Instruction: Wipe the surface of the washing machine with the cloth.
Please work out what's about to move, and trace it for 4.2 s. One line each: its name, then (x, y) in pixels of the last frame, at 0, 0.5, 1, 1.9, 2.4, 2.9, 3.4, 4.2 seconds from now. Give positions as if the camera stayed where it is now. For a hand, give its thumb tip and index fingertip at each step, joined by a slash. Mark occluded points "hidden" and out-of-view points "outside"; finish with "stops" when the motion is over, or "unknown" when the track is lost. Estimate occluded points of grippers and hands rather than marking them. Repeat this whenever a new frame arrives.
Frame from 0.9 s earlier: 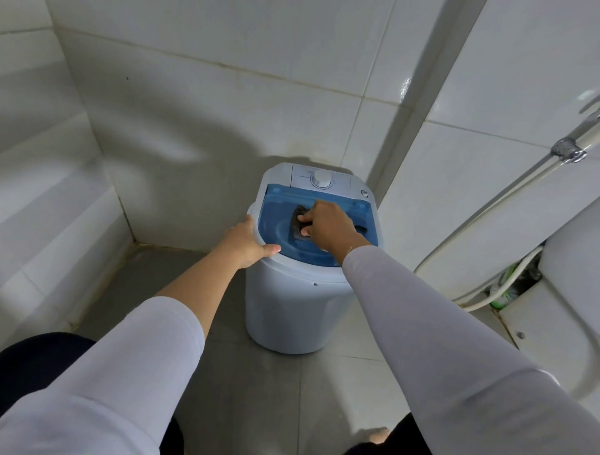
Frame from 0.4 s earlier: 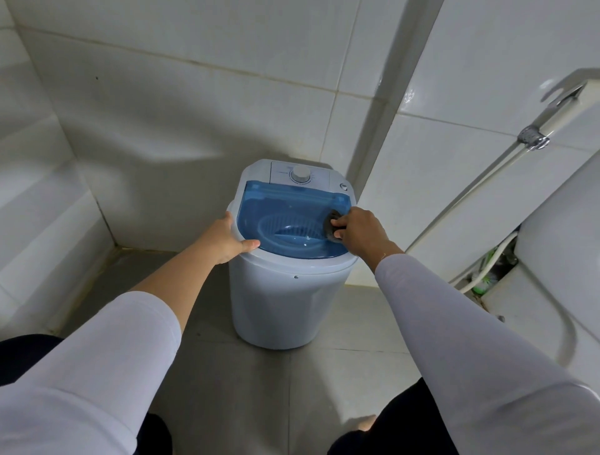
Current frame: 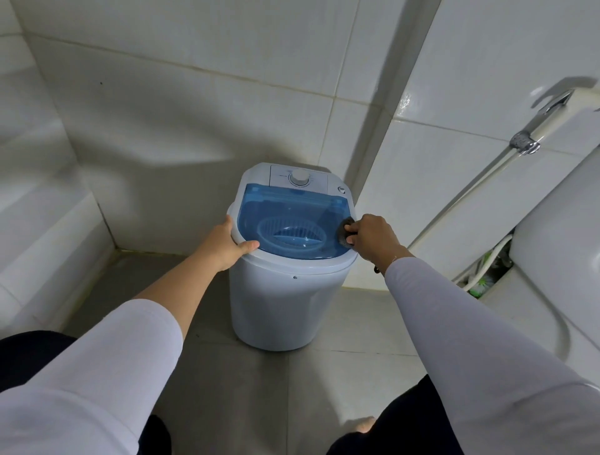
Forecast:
dark gray cloth with red underside: (346, 233) (254, 226) (252, 238) (313, 249) (333, 248) (308, 201) (281, 222) (289, 230)
left hand: (259, 242)/(233, 217) (233, 238)/(230, 213) (238, 240)/(228, 214) (243, 242)/(229, 215) (244, 242)/(230, 219) (257, 230)/(245, 208) (255, 229)/(243, 206) (256, 231)/(237, 205)
right hand: (346, 234)/(351, 232) (260, 222)/(251, 215) (256, 241)/(255, 228) (317, 256)/(317, 241) (338, 248)/(343, 238) (315, 204)/(309, 177) (292, 235)/(285, 226) (299, 228)/(288, 228)

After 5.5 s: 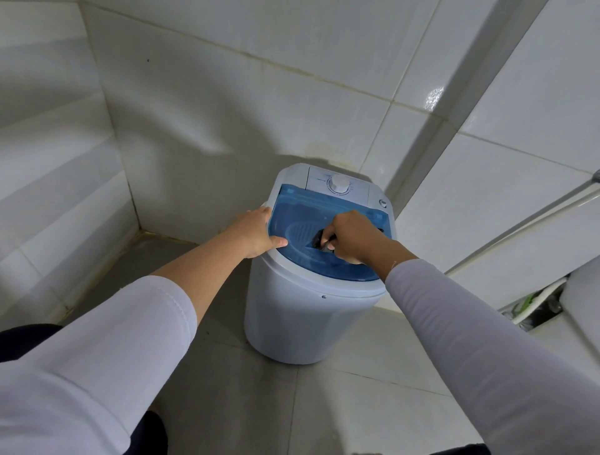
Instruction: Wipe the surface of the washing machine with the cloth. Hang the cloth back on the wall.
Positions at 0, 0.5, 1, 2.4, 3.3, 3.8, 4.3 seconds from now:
dark gray cloth with red underside: (322, 240) (321, 236) (350, 220) (328, 171) outside outside outside
left hand: (288, 239)/(271, 209) (287, 240)/(270, 208) (290, 237)/(278, 207) (322, 124)/(324, 128) outside outside outside
right hand: (331, 238)/(319, 238) (324, 221)/(313, 221) (353, 189)/(345, 183) (353, 148)/(352, 144) outside outside outside

